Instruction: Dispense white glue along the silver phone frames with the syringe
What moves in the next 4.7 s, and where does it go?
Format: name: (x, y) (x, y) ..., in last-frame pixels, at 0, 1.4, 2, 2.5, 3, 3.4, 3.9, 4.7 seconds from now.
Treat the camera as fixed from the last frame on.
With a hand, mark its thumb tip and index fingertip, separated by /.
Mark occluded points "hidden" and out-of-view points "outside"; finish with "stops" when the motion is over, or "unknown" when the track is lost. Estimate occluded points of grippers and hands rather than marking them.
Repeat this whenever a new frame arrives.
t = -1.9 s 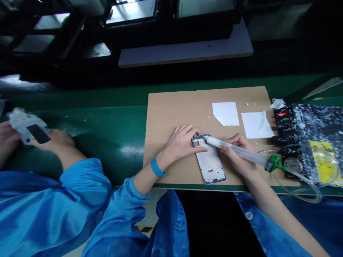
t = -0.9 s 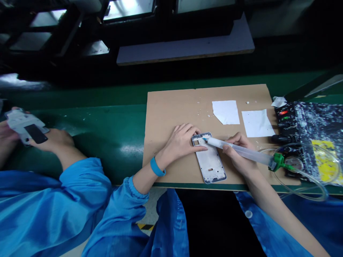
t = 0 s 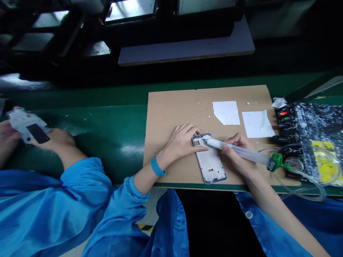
glue syringe with green cap: (242, 151) (238, 151) (239, 151) (245, 151) (256, 151) (271, 147) (261, 142) (259, 141)
silver phone frame: (209, 158) (209, 159) (209, 160) (210, 160) (187, 62) stops
left hand: (210, 150)/(198, 139) (209, 150)/(198, 138) (209, 150)/(198, 139) (209, 155)/(199, 136) (168, 108)/(159, 98) (174, 113)/(170, 106) stops
right hand: (221, 145)/(228, 148) (217, 146)/(224, 147) (219, 146)/(226, 148) (226, 143)/(232, 144) (242, 139)/(242, 143) (254, 132)/(254, 136) (244, 132)/(248, 135) (244, 132)/(248, 135)

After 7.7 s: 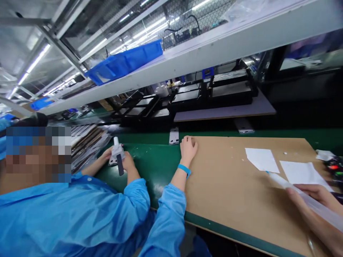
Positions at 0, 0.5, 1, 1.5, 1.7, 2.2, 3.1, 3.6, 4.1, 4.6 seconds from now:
glue syringe with green cap: hidden (314, 204) (314, 204) (319, 201) (295, 192) (288, 194) (286, 191) (285, 191) (290, 190) (292, 192)
silver phone frame: (174, 136) (174, 130) (230, 175) (251, 193) (254, 201) stops
left hand: (194, 142)/(192, 138) (178, 136)/(168, 129) (214, 178)/(211, 155) (246, 187)/(243, 156) (249, 193)/(245, 161) stops

